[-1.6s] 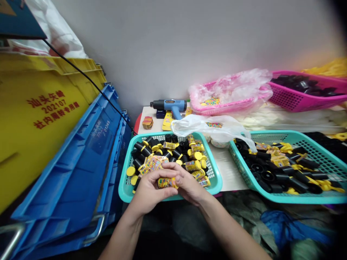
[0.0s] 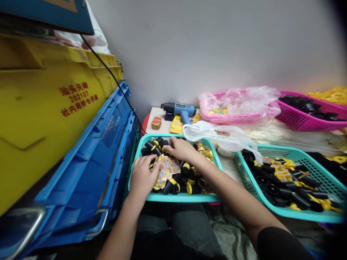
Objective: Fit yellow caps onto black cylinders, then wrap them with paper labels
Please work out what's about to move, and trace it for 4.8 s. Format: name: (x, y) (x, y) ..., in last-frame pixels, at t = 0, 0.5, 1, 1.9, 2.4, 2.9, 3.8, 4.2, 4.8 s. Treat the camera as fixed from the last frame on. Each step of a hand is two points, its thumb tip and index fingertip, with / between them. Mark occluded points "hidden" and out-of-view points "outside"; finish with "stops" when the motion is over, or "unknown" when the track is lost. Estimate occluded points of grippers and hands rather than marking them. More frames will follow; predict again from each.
black cylinder with yellow cap: hidden hidden (171, 135) (181, 165) (178, 174) (176, 175) hidden hidden hidden
yellow printed label sleeve: hidden (160, 157) (152, 156) (172, 168) (174, 174) (172, 174) hidden hidden hidden
black cylinder with yellow cap: hidden hidden hidden hidden hidden hidden hidden (178, 136) (199, 156)
yellow printed label sleeve: hidden hidden hidden hidden hidden hidden hidden (166, 161) (173, 156)
left hand: (160, 164)/(159, 158) (157, 159)/(153, 150) (154, 160)/(147, 157) (169, 165)/(169, 164) (184, 178)/(179, 169) (172, 172)/(173, 162) (163, 165)/(163, 160) (167, 161)/(168, 157) (170, 159)/(171, 147)
right hand: (163, 148)/(169, 147) (162, 156)/(160, 147) (162, 139)/(167, 139) (183, 170)/(181, 163) (189, 169)/(176, 166) (187, 179)/(180, 162) (175, 140)/(180, 136) (176, 139)/(179, 136) (197, 153)/(193, 152)

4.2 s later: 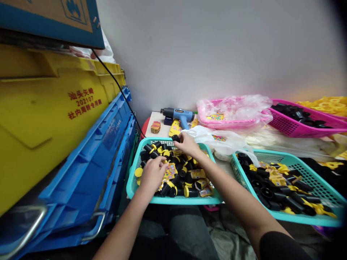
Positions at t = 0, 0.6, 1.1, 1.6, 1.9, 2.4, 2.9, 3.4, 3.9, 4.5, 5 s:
black cylinder with yellow cap: (177, 139) (195, 158) (191, 167) (192, 160) (186, 167) (181, 167) (177, 177) (186, 166) hidden hidden hidden
yellow printed label sleeve: (164, 163) (171, 158) (178, 162) (172, 165) (173, 169) (174, 168) (174, 177) (183, 166) hidden hidden hidden
black cylinder with yellow cap: hidden hidden hidden hidden hidden hidden hidden hidden hidden (186, 180) (194, 171)
left hand: (166, 164)/(166, 159) (168, 161)/(170, 149) (182, 170)/(171, 153) (167, 166)/(165, 163) (168, 166)/(167, 163) (170, 166)/(170, 163) (183, 179)/(182, 172) (193, 166)/(191, 160) (187, 173)/(185, 164) (171, 174)/(170, 170) (171, 173)/(172, 172)
right hand: (174, 142)/(177, 140) (194, 155)/(190, 154) (179, 166)/(185, 170) (199, 159)/(194, 155) (189, 167)/(186, 162) (183, 170)/(181, 162) (187, 171)/(172, 167) (202, 158)/(191, 162) (189, 170)/(189, 175) (196, 191)/(185, 192) (200, 173)/(196, 166)

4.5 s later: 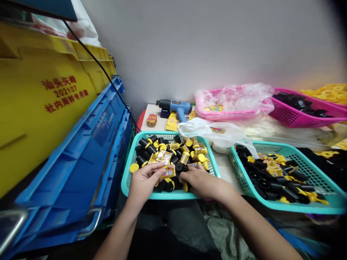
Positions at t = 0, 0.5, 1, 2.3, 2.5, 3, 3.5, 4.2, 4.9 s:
black cylinder with yellow cap: (183, 174) (191, 166) (183, 173) (186, 159) hidden hidden hidden hidden hidden
yellow printed label sleeve: (169, 171) (171, 171) (175, 174) (186, 159) hidden hidden hidden hidden hidden
black cylinder with yellow cap: hidden hidden hidden hidden hidden hidden (163, 138) (170, 161) (171, 169)
yellow printed label sleeve: hidden hidden hidden hidden hidden (157, 166) (149, 163) (158, 164) (167, 169)
left hand: (167, 170)/(166, 166) (167, 169)/(168, 167) (172, 172)/(174, 170) (182, 142)/(180, 132) (160, 157)/(162, 155) (159, 167)/(159, 163) (157, 163)/(151, 162) (155, 163)/(156, 161) (175, 172)/(172, 163)
right hand: (194, 185)/(182, 186) (198, 168)/(194, 161) (187, 177)/(184, 169) (204, 159)/(199, 158) (179, 169)/(177, 168) (171, 150)/(170, 150) (159, 138)/(165, 141) (174, 162)/(173, 157) (179, 164)/(170, 160)

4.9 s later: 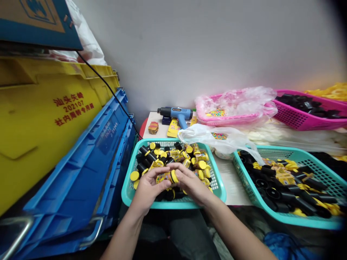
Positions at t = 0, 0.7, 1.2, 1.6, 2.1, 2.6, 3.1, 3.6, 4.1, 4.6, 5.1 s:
black cylinder with yellow cap: (169, 177) (178, 171) hidden hidden hidden hidden hidden hidden hidden hidden hidden
black cylinder with yellow cap: hidden hidden (153, 146) (169, 158) (176, 164) (186, 171) (180, 176) (174, 181) (189, 184) hidden hidden
yellow printed label sleeve: hidden hidden (155, 174) (159, 170) (169, 169) (169, 175) (173, 178) (169, 182) (188, 185) (186, 192) (186, 192)
black cylinder with yellow cap: hidden hidden hidden hidden hidden hidden hidden hidden hidden (158, 147) (186, 161)
yellow printed label sleeve: hidden hidden hidden hidden hidden hidden hidden hidden hidden (156, 179) (155, 159)
left hand: (172, 180)/(169, 171) (183, 175)/(186, 172) (155, 175)/(156, 167) (156, 171)/(160, 170) (171, 172)/(160, 158) (165, 175)/(166, 171) (172, 178)/(173, 172) (177, 184)/(176, 177) (194, 188)/(194, 176) (159, 179)/(159, 176) (159, 163)/(156, 155)
right hand: (176, 172)/(167, 168) (186, 162)/(183, 162) (155, 147)/(151, 145) (168, 160)/(161, 157) (172, 169)/(177, 174) (190, 173)/(188, 162) (180, 183)/(179, 172) (182, 176)/(172, 171) (192, 156)/(189, 148) (154, 153)/(158, 149) (190, 159)/(186, 157)

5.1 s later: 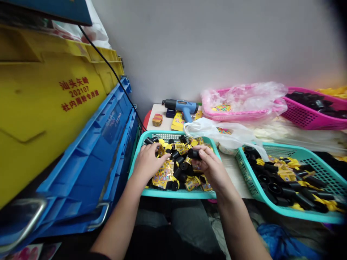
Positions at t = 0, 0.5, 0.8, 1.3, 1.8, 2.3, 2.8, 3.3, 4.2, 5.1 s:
black cylinder with yellow cap: (195, 154) (193, 167) (197, 167) (201, 160) (192, 168) (183, 174) (191, 175) hidden hidden hidden
yellow printed label sleeve: (160, 151) (175, 161) (177, 162) (175, 166) (178, 170) (175, 175) (185, 176) (193, 181) (193, 181) hidden
black cylinder with yellow cap: hidden hidden hidden hidden hidden hidden hidden (164, 150) (192, 162) (188, 165)
yellow printed label sleeve: hidden hidden hidden hidden hidden hidden hidden (159, 169) (162, 167) (178, 170)
left hand: (166, 155)/(163, 146) (174, 160)/(167, 153) (182, 165)/(171, 152) (174, 165)/(172, 162) (176, 168)/(177, 164) (185, 174)/(184, 167) (197, 180)/(197, 170) (163, 167)/(164, 163) (163, 163)/(157, 153) (178, 166)/(176, 164)
right hand: (199, 151)/(194, 150) (184, 164)/(179, 160) (186, 162)/(187, 169) (206, 164)/(200, 156) (194, 171)/(191, 160) (190, 179)/(187, 168) (201, 167)/(196, 155) (167, 153)/(159, 152) (195, 165)/(188, 152) (184, 169)/(185, 160)

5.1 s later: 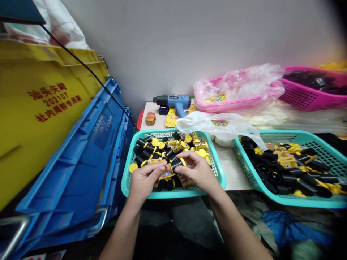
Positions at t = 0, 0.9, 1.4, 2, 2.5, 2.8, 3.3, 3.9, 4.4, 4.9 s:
black cylinder with yellow cap: (178, 164) (171, 177) hidden hidden hidden hidden hidden hidden hidden hidden
yellow printed label sleeve: (167, 170) (167, 178) hidden hidden hidden hidden hidden hidden hidden hidden
black cylinder with yellow cap: hidden hidden hidden (151, 147) (157, 142) (170, 154) (171, 169) (172, 169) (173, 165) (167, 169)
yellow printed label sleeve: hidden hidden hidden (150, 167) (144, 163) (149, 165) (155, 165) (158, 169) (157, 169) (155, 171)
left hand: (166, 166)/(166, 164) (177, 178)/(175, 169) (154, 166)/(155, 163) (153, 166)/(153, 163) (147, 162)/(145, 159) (151, 166)/(143, 164) (158, 170)/(155, 168) (158, 169)/(157, 162) (152, 167)/(154, 164) (149, 165)/(154, 162)
right hand: (173, 169)/(176, 159) (178, 170)/(171, 163) (173, 159)/(170, 159) (150, 156)/(148, 145) (161, 144)/(153, 142) (175, 155)/(171, 150) (158, 167)/(167, 177) (162, 166)/(165, 173) (178, 157)/(172, 161) (170, 170)/(169, 162)

